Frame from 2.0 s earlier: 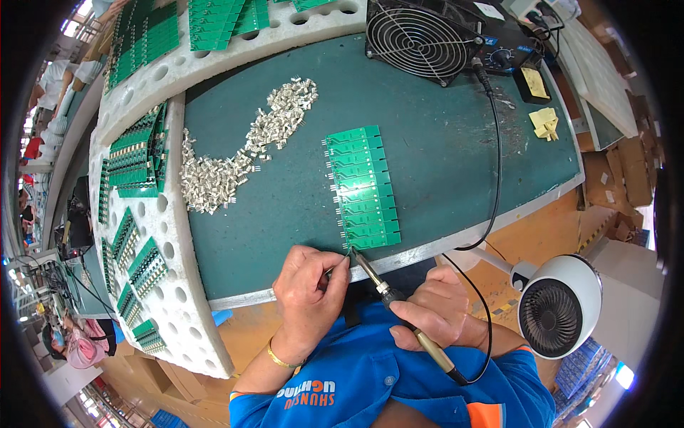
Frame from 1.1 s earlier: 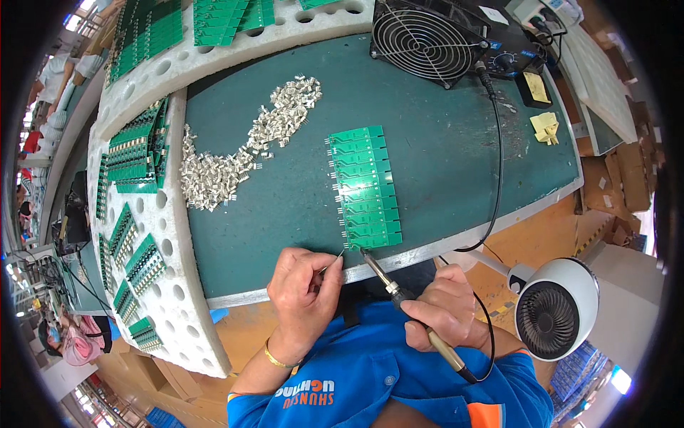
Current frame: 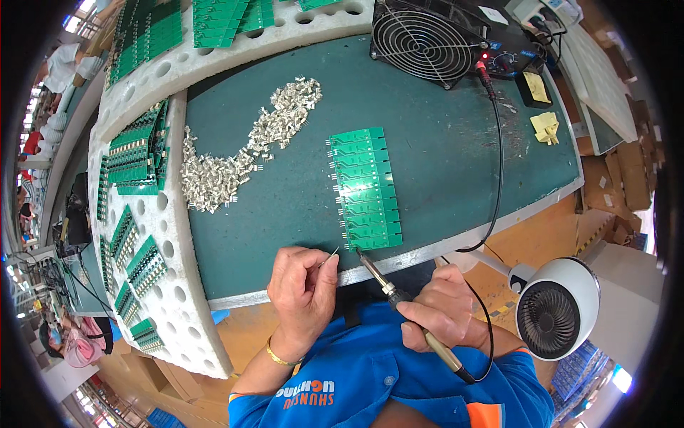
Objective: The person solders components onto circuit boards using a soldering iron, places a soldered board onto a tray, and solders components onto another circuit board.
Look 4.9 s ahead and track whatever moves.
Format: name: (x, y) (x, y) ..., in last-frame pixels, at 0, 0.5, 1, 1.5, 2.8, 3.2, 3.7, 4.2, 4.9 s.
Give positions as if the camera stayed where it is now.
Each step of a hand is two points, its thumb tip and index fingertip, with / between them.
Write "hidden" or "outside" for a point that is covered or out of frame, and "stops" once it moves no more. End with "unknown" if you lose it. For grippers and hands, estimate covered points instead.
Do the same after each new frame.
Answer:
green circuit board panel: (366, 189) (366, 189) (366, 189) (366, 189) (366, 192) (370, 193) (403, 186) (399, 188) (341, 223)
soldering iron: (409, 309) (407, 310) (405, 310) (423, 307) (402, 205) (413, 200) (464, 203) (474, 200) (430, 208)
solder wire: (330, 257) (326, 255) (328, 255) (328, 255) (319, 240) (318, 215) (322, 159) (310, 158) (241, 206)
left hand: (335, 255)/(324, 259) (330, 255)/(319, 260) (332, 254)/(322, 259) (331, 255)/(320, 260) (330, 241)/(322, 241) (328, 220)/(325, 207) (327, 164)/(321, 152) (320, 158)/(311, 154) (267, 204)/(262, 194)
right hand: (399, 318)/(402, 307) (398, 315)/(399, 306) (391, 322)/(398, 304) (406, 340)/(415, 302) (380, 235)/(382, 207) (389, 223)/(398, 201) (431, 217)/(455, 205) (430, 224)/(463, 207) (389, 249)/(418, 220)

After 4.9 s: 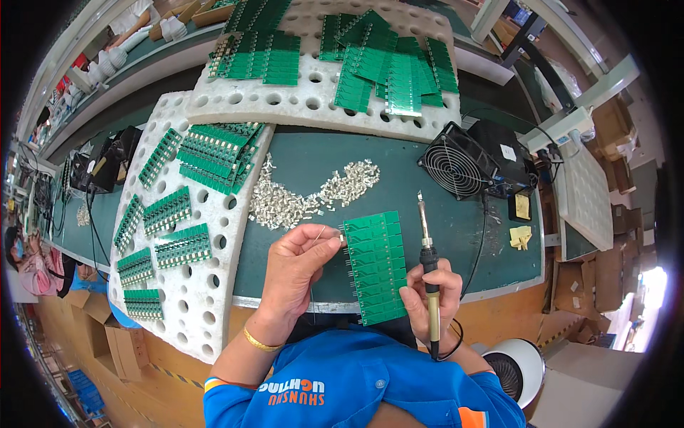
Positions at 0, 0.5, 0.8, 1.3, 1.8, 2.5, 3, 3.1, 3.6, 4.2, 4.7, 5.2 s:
green circuit board panel: (377, 266) (376, 271) (375, 270) (363, 271) (356, 271) (360, 283) (361, 284) (362, 284) (359, 286) (361, 280) stops
soldering iron: (431, 271) (427, 267) (421, 268) (400, 269) (393, 267) (346, 233) (358, 238) (357, 238) (356, 244) (387, 250) (395, 293) (389, 294)
solder wire: (318, 235) (327, 244) (326, 244) (316, 256) (315, 254) (326, 254) (330, 257) (329, 258) (329, 259) stops
left hand: (339, 241)/(334, 233) (345, 251)/(342, 228) (343, 252)/(340, 226) (334, 255)/(326, 227) (329, 257)/(318, 230) (336, 254)/(324, 237) (339, 259)/(327, 242) (339, 261)/(329, 243) (338, 259)/(335, 256) (335, 256)/(332, 258) (330, 258)/(328, 259) (329, 259)/(327, 259)
right hand: (399, 291)/(423, 276) (402, 288)/(421, 271) (400, 286)/(415, 271) (386, 283)/(396, 272) (379, 280)/(384, 269) (335, 248)/(337, 237) (349, 252)/(350, 244) (350, 254)/(351, 246) (348, 257)/(351, 248) (368, 272)/(378, 256) (396, 305)/(387, 289) (385, 302)/(382, 291)

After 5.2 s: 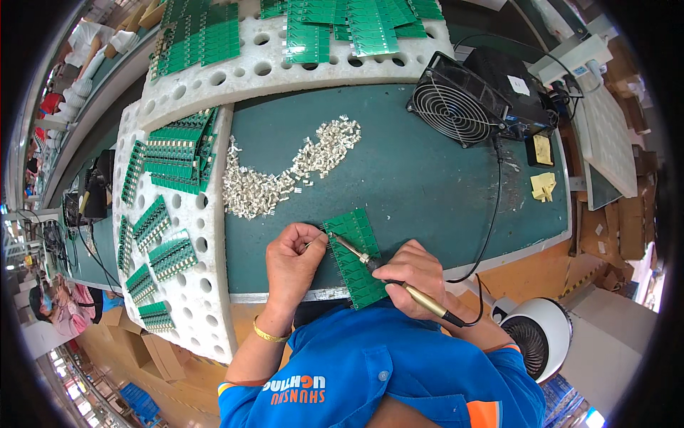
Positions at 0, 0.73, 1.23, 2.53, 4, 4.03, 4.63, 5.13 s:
soldering iron: (389, 275) (390, 275) (391, 275) (391, 278) (394, 262) (394, 261) (400, 244) (398, 228)
left hand: (322, 237)/(319, 237) (323, 239)/(320, 240) (323, 237)/(318, 237) (322, 237)/(317, 233) (306, 238)/(304, 238) (305, 238)/(304, 239) (322, 239)/(318, 236) (325, 241)/(322, 236)
right hand: (385, 286)/(380, 272) (388, 282)/(381, 272) (391, 283)/(382, 274) (388, 286)/(381, 276) (391, 273)/(391, 254) (391, 272)/(391, 254) (399, 257)/(393, 241) (400, 239)/(391, 225)

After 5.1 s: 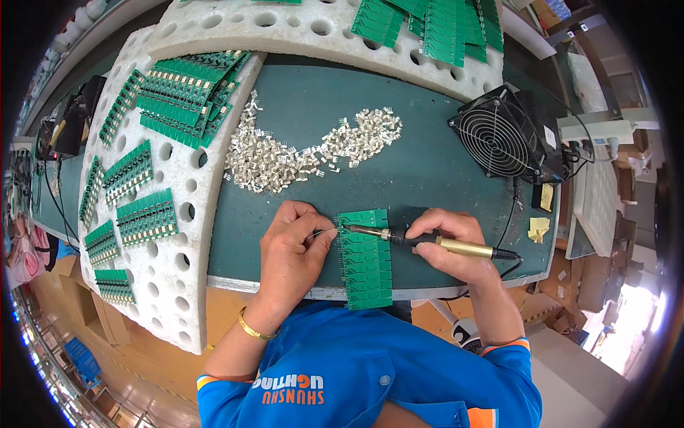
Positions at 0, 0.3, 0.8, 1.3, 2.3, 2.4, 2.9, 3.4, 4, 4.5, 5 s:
soldering iron: (417, 239) (418, 238) (419, 235) (418, 223) (419, 227) (425, 227) (432, 249) (419, 257) (413, 254) stops
left hand: (330, 234)/(330, 228) (331, 234)/(331, 228) (332, 235)/(332, 227) (332, 234)/(331, 228) (328, 231)/(327, 229) (324, 232)/(321, 231) (320, 238)/(317, 238) (326, 239)/(324, 234) stops
right hand: (417, 251)/(410, 234) (418, 251)/(413, 233) (420, 247)/(414, 232) (423, 236)/(413, 222) (423, 242)/(414, 228) (430, 241)/(420, 227) (430, 262)/(428, 248) (419, 274)/(416, 262) (415, 270)/(411, 260) stops

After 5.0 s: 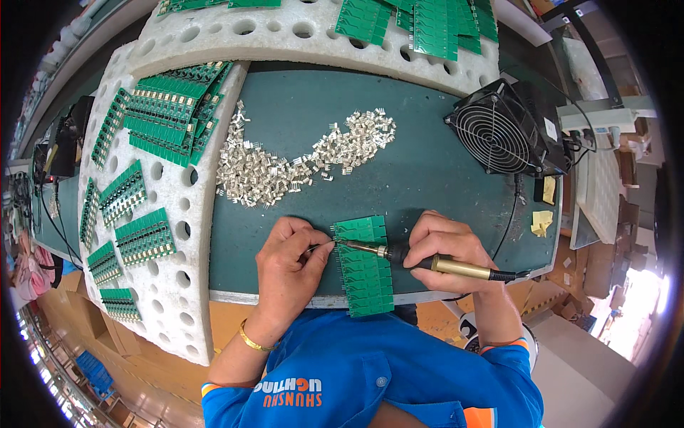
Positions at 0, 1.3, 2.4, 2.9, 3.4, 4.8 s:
green circuit board panel: (363, 265) (361, 266) (356, 274) (351, 273) (345, 276) (350, 271)
soldering iron: (413, 258) (392, 252) (421, 255) (418, 262) (408, 249) (420, 258)
solder wire: (322, 244) (316, 259) hidden hidden hidden hidden
left hand: (328, 247)/(325, 243) (319, 256)/(314, 251) (309, 289)/(318, 289) (303, 286)/(311, 283) (308, 302)/(308, 296) (303, 287)/(310, 280)
right hand: (413, 273)/(411, 264) (371, 278)/(378, 265) (373, 276)/(412, 273) (369, 277)/(409, 279) (362, 271)/(400, 262) (372, 275)/(411, 273)

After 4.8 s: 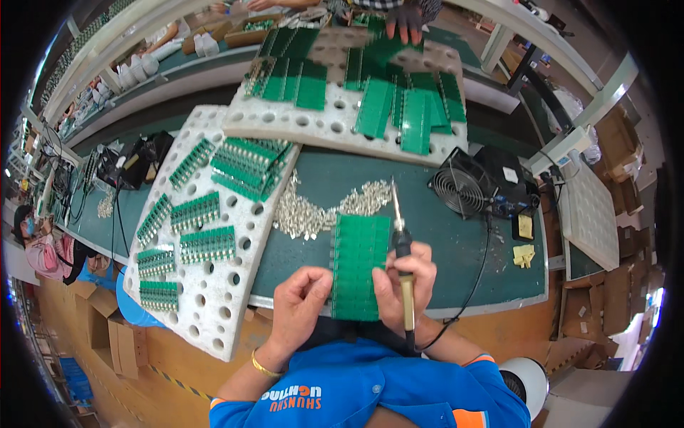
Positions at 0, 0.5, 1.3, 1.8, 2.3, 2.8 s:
green circuit board panel: (360, 267) (373, 252) (365, 258) (375, 256) (355, 159) (335, 55)
soldering iron: (404, 254) (420, 238) (408, 237) (417, 236) (445, 251) (422, 265)
solder wire: hidden (328, 289) (317, 293) (332, 297) (314, 222) (307, 113)
left hand: (328, 281)/(333, 281) (330, 290)/(339, 292) (323, 287)/(334, 292) (345, 292)/(348, 294) (332, 183)/(326, 191) (315, 65)/(307, 72)
right hand: (375, 271)/(398, 260) (386, 255)/(412, 243) (383, 252)/(401, 238) (393, 253)/(411, 242) (427, 261)/(443, 256) (401, 276)/(414, 270)

